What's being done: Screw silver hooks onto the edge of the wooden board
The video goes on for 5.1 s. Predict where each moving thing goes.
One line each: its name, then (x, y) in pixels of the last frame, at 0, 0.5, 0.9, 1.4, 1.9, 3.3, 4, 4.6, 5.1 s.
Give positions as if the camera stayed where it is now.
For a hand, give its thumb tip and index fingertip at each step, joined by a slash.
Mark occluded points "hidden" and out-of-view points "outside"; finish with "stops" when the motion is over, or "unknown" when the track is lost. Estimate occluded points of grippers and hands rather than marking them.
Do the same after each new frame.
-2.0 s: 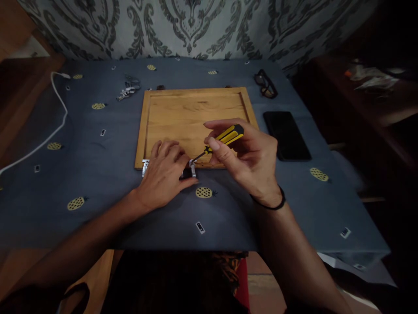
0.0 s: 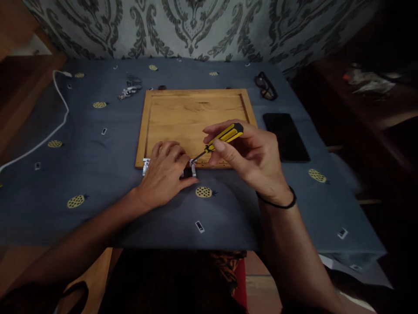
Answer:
yellow and black screwdriver: (219, 141) (216, 146) (216, 144) (218, 144) (227, 138) (217, 142) (217, 141) (225, 140) (221, 140)
left hand: (195, 179)/(189, 162) (195, 178)/(191, 159) (195, 179)/(188, 161) (195, 178)/(188, 161) (195, 179)/(188, 161) (195, 178)/(187, 162) (196, 178)/(188, 163) (194, 179)/(188, 161) (193, 178)/(183, 156)
right hand: (207, 145)/(206, 138) (194, 150)/(209, 151) (201, 148)/(201, 140) (200, 146)/(209, 146) (217, 130)/(220, 140) (201, 141)/(209, 146) (201, 141)/(208, 145) (215, 133)/(217, 141) (207, 135)/(212, 142)

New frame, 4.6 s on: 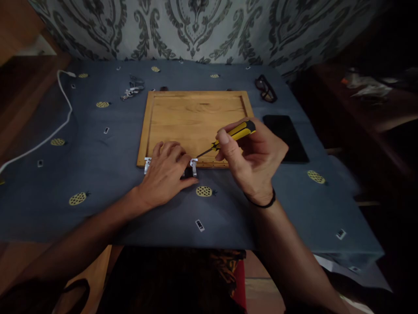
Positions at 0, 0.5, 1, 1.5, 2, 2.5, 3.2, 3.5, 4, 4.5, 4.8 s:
yellow and black screwdriver: (226, 140) (221, 139) (215, 142) (214, 142) (216, 141) (219, 143) (216, 144) (216, 146) (222, 142) (227, 139) (224, 138)
left hand: (195, 179)/(189, 161) (193, 178)/(184, 156) (136, 141)/(136, 138) (194, 181)/(187, 157) (196, 179)/(189, 161) (195, 177)/(189, 163) (195, 176)/(189, 163) (195, 176)/(189, 163) (195, 177)/(189, 162) (192, 173)/(184, 160) (144, 145)/(146, 142)
right hand: (216, 132)/(218, 140) (208, 134)/(213, 141) (206, 135)/(209, 144) (203, 137)/(208, 144) (203, 136)/(209, 143) (206, 135)/(214, 143) (201, 140)/(208, 146) (203, 142)/(207, 144) (214, 134)/(216, 139) (221, 129)/(221, 136) (218, 130)/(219, 135)

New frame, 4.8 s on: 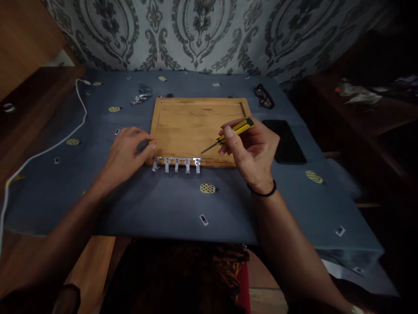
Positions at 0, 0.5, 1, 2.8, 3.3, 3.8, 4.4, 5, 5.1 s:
yellow and black screwdriver: (227, 136) (224, 135) (224, 133) (301, 220) (302, 218) (301, 218) (301, 216) (270, 222) (261, 217)
silver metal hook: hidden hidden hidden hidden (138, 100) (134, 127) (133, 121) (158, 141) (176, 173)
left hand: (154, 144)/(155, 142) (117, 133)/(121, 130) (84, 129)/(91, 122) (139, 99)/(134, 93) (137, 106)/(133, 99) (124, 115)/(122, 110) (124, 119)/(128, 124) (149, 134)/(149, 142) (170, 162)/(165, 169)
right hand: (222, 128)/(222, 134) (219, 128)/(221, 133) (220, 123)/(221, 126) (307, 194)/(290, 198) (305, 192)/(288, 195) (304, 192)/(288, 195) (306, 194)/(288, 196) (287, 201)/(262, 199) (254, 203)/(237, 200)

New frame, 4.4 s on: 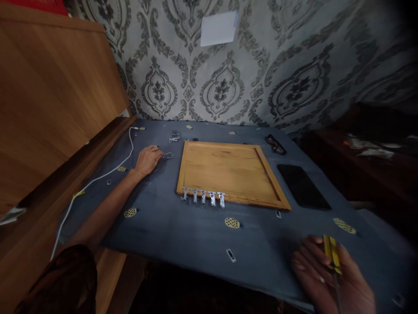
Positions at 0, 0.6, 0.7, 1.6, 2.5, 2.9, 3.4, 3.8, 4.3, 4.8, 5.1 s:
yellow and black screwdriver: (334, 266) (300, 262) (289, 253) (253, 278) (258, 227) (256, 224) (257, 224) (306, 213) (275, 194) (278, 201) (280, 204)
silver metal hook: (167, 156) (192, 176) (208, 204) (224, 253) (233, 202) stops
left hand: (162, 155)/(163, 158) (188, 171)/(185, 176) (205, 194)/(200, 199) (221, 238)/(221, 244) (231, 212)/(226, 197) (232, 210)/(226, 199) (233, 209)/(227, 198) (231, 209)/(229, 196) (231, 209)/(228, 198) (236, 211)/(230, 196) (235, 210)/(232, 197)
right hand: (331, 240)/(317, 243) (310, 240)/(288, 239) (280, 238)/(264, 236) (227, 261)/(232, 278) (239, 206)/(240, 212) (236, 205)/(237, 210) (238, 204)/(237, 211) (308, 189)/(286, 204) (282, 182)/(263, 193) (269, 193)/(263, 201) (268, 199)/(264, 202)

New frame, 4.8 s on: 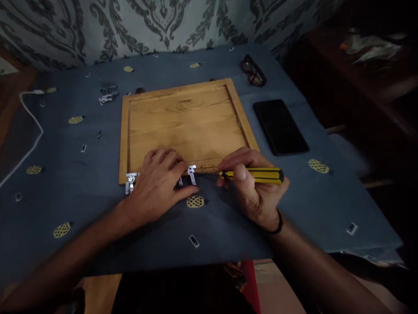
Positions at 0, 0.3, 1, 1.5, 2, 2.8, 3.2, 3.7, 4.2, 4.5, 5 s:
yellow and black screwdriver: (242, 174) (243, 182) (239, 203) (238, 207) (236, 219) hidden hidden hidden hidden (232, 206) (228, 206)
left hand: (196, 187)/(189, 168) (195, 185)/(191, 168) (200, 182)/(195, 167) (198, 179)/(196, 168) (198, 178)/(194, 168) (196, 183)/(194, 167) (197, 185)/(194, 167) (197, 181)/(194, 168) (198, 180)/(194, 167) (196, 183)/(192, 169) (138, 154)/(140, 148)
right hand: (229, 165)/(222, 176) (226, 178)/(221, 182) (217, 203)/(218, 199) (216, 205)/(217, 201) (216, 210)/(212, 208) unknown

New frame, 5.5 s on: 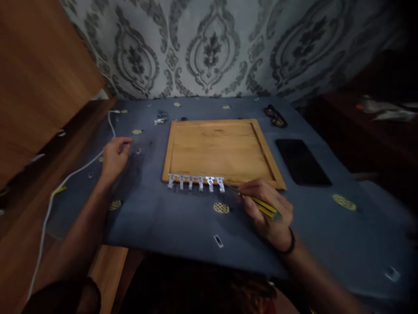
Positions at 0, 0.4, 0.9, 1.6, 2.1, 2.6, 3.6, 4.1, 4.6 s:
small dark screw: (150, 145) (150, 145) (149, 144) (197, 158) (218, 174) (219, 175) (220, 176) hidden hidden
left hand: (128, 146)/(133, 142) (132, 150)/(138, 148) (147, 147)/(148, 147) (194, 158)/(191, 159) (215, 176)/(213, 177) (214, 176)/(213, 179) (215, 176)/(213, 178) (220, 185)/(215, 177) (222, 193)/(214, 181)

